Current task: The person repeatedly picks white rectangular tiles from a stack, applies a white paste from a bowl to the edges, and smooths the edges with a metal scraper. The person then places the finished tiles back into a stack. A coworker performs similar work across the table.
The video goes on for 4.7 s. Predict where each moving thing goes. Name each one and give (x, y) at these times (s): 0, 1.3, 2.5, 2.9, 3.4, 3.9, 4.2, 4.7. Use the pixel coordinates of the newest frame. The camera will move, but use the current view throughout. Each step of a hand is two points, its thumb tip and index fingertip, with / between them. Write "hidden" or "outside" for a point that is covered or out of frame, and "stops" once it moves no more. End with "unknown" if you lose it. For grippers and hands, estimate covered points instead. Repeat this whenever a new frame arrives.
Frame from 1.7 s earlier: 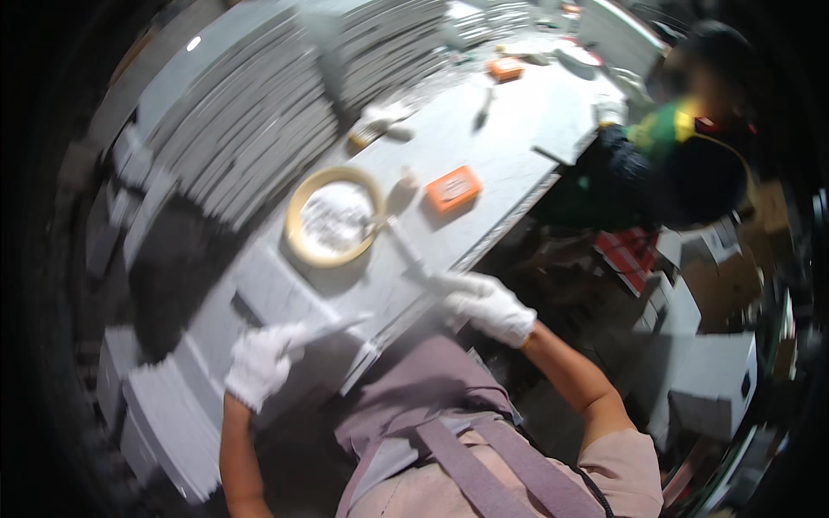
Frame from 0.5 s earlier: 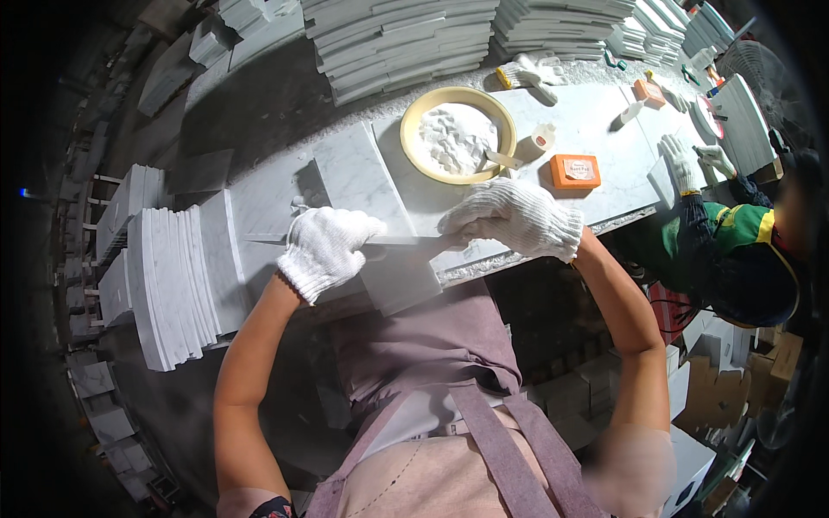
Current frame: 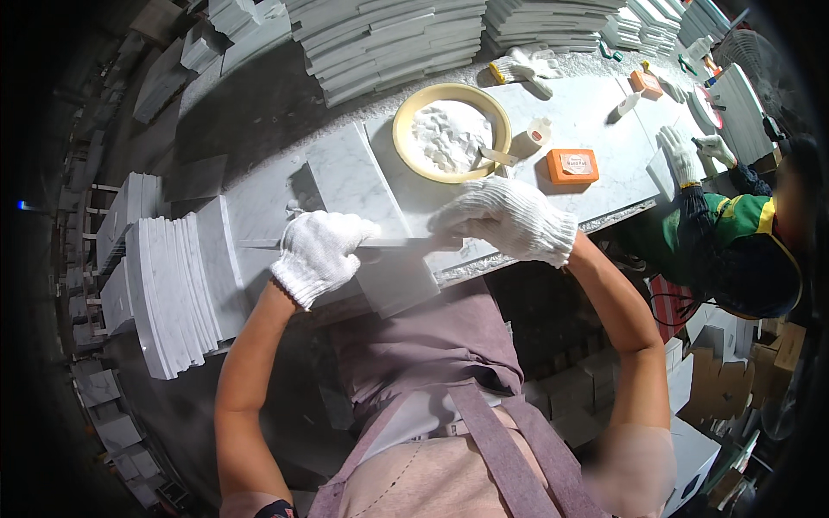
white rectangular marble tile: (352, 243) (354, 241) (387, 239) (383, 242) (383, 239) stops
flat metal scraper blade: (433, 242) (515, 275) (494, 252) (440, 266) (441, 275) (447, 288) (450, 292) (519, 295)
left hand: (349, 250)/(374, 235) (354, 245)/(376, 227) (423, 230)/(410, 232) (421, 222)/(411, 223) (431, 225)/(411, 220) (426, 223)/(413, 219) (427, 222)/(412, 219) (447, 263)/(451, 235)
right hand: (463, 233)/(443, 232) (536, 280)/(524, 244) (509, 277)/(503, 257) (478, 276)/(453, 257) (472, 281)/(451, 268) (473, 294)/(450, 279) (482, 302)/(457, 289) (519, 328)/(513, 301)

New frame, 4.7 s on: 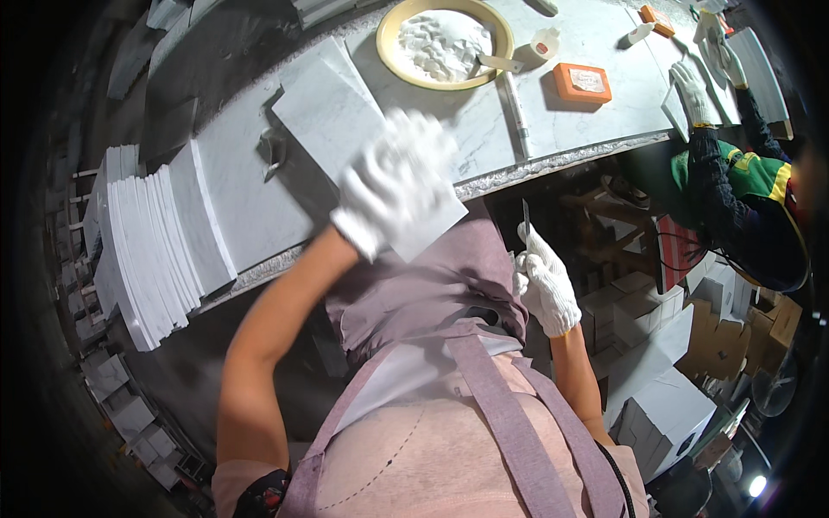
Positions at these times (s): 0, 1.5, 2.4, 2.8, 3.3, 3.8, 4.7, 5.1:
white rectangular marble tile: (367, 150) (338, 149) (334, 152) (339, 163) (352, 183) (362, 189) (371, 183) (364, 186)
flat metal scraper blade: (526, 220) (522, 142) (439, 160) (516, 167) (465, 160) (470, 191) (493, 228) (470, 192)
left hand: (444, 180)/(448, 147) (357, 169)/(371, 136) (365, 174)/(376, 141) (354, 187)/(371, 150) (366, 217)/(370, 185) (388, 227)/(384, 195) (396, 224)/(387, 199) (334, 189)/(304, 168)
right hand: (528, 258)/(519, 228) (534, 168)/(524, 143) (490, 165)/(455, 154) (531, 193)/(520, 168) (467, 197)/(461, 170) (483, 223)/(465, 197) (483, 244)/(475, 236) (465, 208)/(449, 201)

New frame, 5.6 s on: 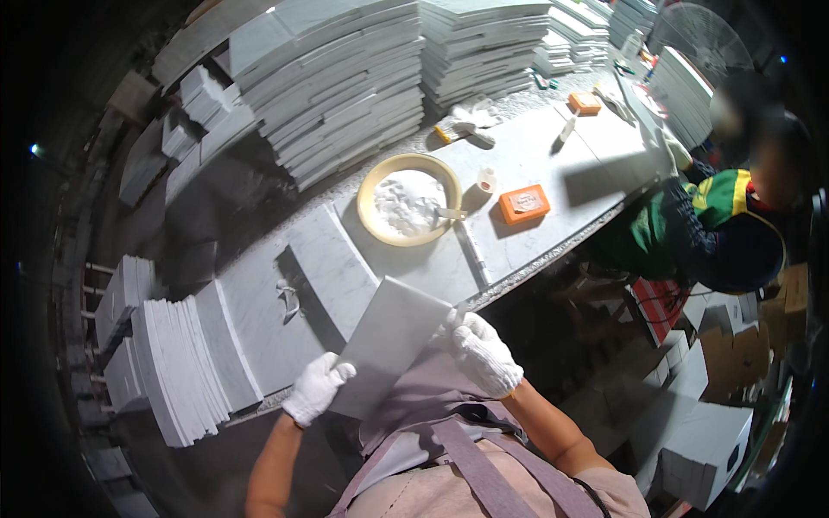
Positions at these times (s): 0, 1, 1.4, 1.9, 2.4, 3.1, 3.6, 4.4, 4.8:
white rectangular marble tile: (386, 347) (272, 352) (239, 346) (235, 347) (227, 344) stops
flat metal scraper blade: (452, 320) (429, 342) (421, 349) (425, 348) (418, 352) (423, 354) (444, 348) (434, 355) (428, 359)
left hand: (353, 363)/(347, 374) (253, 376)/(258, 373) (220, 353)/(231, 367) (223, 355)/(224, 367) (259, 350)/(238, 336) (242, 344)/(231, 326) (333, 375)/(327, 360) (401, 472)/(417, 450) (395, 482)/(405, 464)
right hand: (455, 332)/(440, 321) (402, 358)/(393, 344) (430, 358)/(426, 352) (433, 357)/(430, 351) (429, 359)/(425, 353) (429, 363)/(429, 359) (450, 360)/(445, 353) (443, 368)/(438, 361) (436, 370)/(432, 366)

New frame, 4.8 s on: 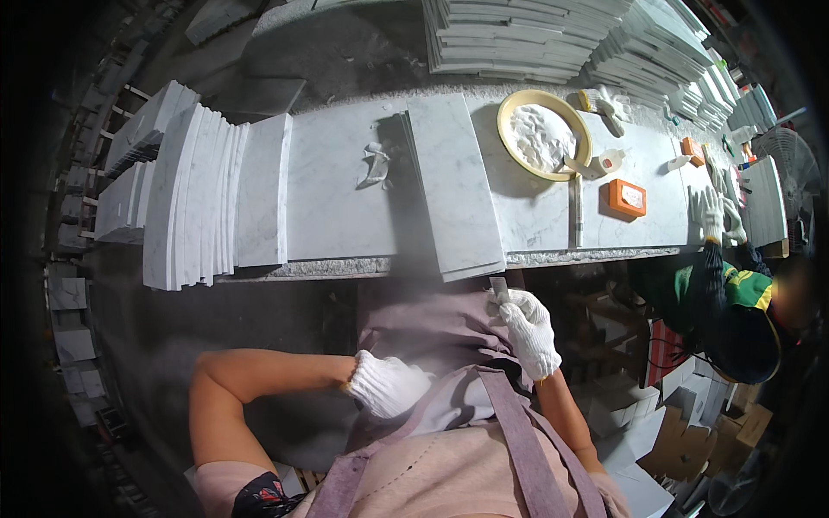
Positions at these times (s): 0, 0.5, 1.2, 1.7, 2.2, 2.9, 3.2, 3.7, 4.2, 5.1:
white rectangular marble tile: (457, 183) (457, 183) (457, 183) (457, 183) (456, 188) (444, 196) (450, 193) (457, 187) stops
flat metal scraper blade: (499, 289) (500, 285) (522, 287) (536, 288) (546, 282) (530, 278) (536, 274) (545, 263) (588, 269) (607, 290)
left hand: (394, 408)/(411, 391) (412, 406)/(424, 387) (396, 414)/(421, 384) (457, 327)/(463, 312) (458, 138)/(450, 102) (460, 105)/(437, 104) (468, 113)/(446, 108) (504, 233)/(495, 186) (554, 257)/(560, 245) (601, 161)/(598, 146)
right hand: (504, 303)/(496, 298) (503, 298)/(496, 292) (477, 303)/(470, 292) (527, 304)/(523, 296) (537, 301)/(533, 294) (530, 295)/(526, 287) (534, 288)/(529, 285) (544, 277)/(537, 275) (581, 281)/(576, 279) (600, 301)/(593, 297)

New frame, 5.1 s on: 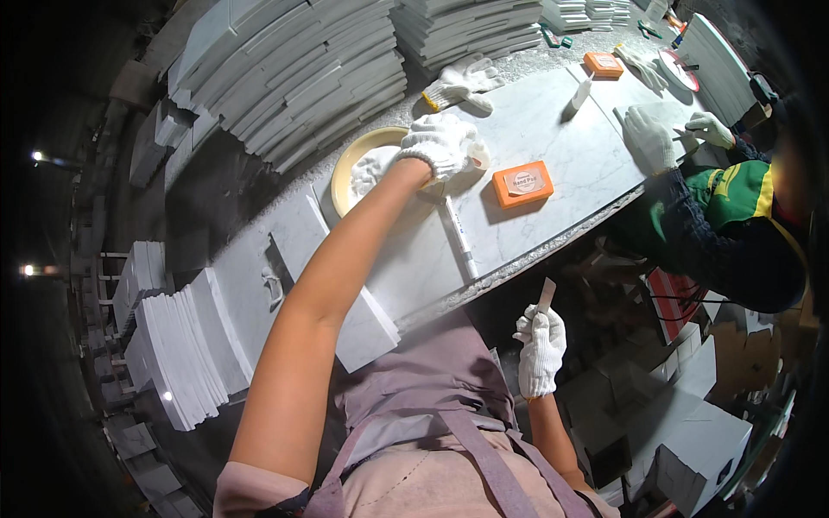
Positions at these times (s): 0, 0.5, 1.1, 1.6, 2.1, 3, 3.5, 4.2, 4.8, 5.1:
flat metal scraper blade: (547, 295) (560, 292) (416, 250) (397, 208) (388, 208) (364, 320) (366, 311) (360, 327) (344, 329) (340, 322)
small translucent glue bottle with red label: (475, 155) (392, 162) (296, 335) (306, 339) (314, 338) (297, 327) (291, 327) stops
left hand: (471, 161)/(466, 143) (397, 181)/(392, 159) (304, 342)/(290, 328) (314, 345)/(302, 332) (323, 341)/(309, 331) (308, 323)/(292, 328) (301, 324)/(287, 325) (303, 330)/(286, 322) stops
right hand: (539, 313)/(534, 308) (552, 311)/(551, 303) (438, 267)/(439, 244) (406, 212)/(410, 198) (401, 210)/(405, 201) (381, 328)/(380, 311) (381, 331)/(389, 301) (375, 350)/(369, 325) (362, 342)/(341, 323) (361, 335)/(336, 316)

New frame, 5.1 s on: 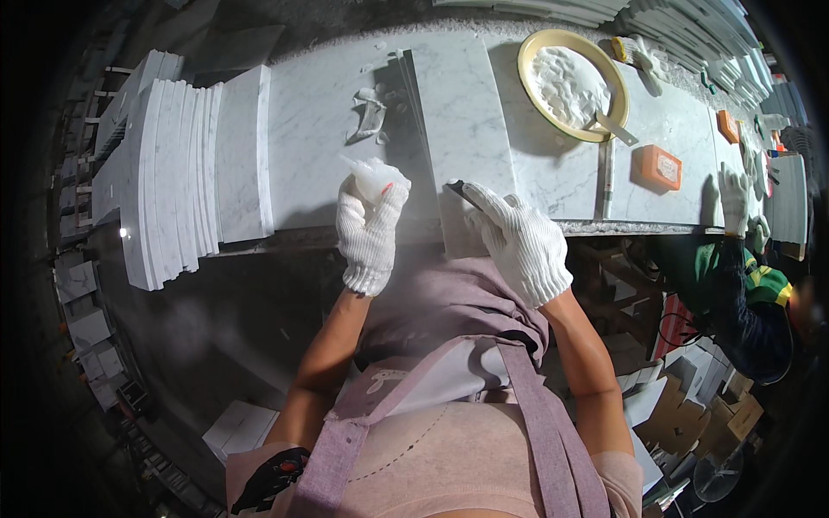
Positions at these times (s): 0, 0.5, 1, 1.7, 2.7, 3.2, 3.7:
flat metal scraper blade: (465, 194) (470, 186) (468, 193) (462, 200) (469, 198) (488, 219) (481, 219)
small translucent glue bottle with red label: (374, 179) (371, 179) (366, 180) (356, 179) (356, 179) (373, 183) (400, 195)
left hand: (397, 188)/(374, 165) (395, 187)/(370, 162) (390, 187)/(366, 163) (375, 187)/(350, 161) (371, 187)/(346, 165) (383, 198)/(366, 167) (381, 213)/(394, 176)
right hand: (484, 221)/(467, 185) (491, 227)/(473, 187) (483, 234)/(472, 192) (484, 238)/(467, 198) (487, 233)/(474, 194) (501, 258)/(493, 221) (488, 259)/(489, 221)

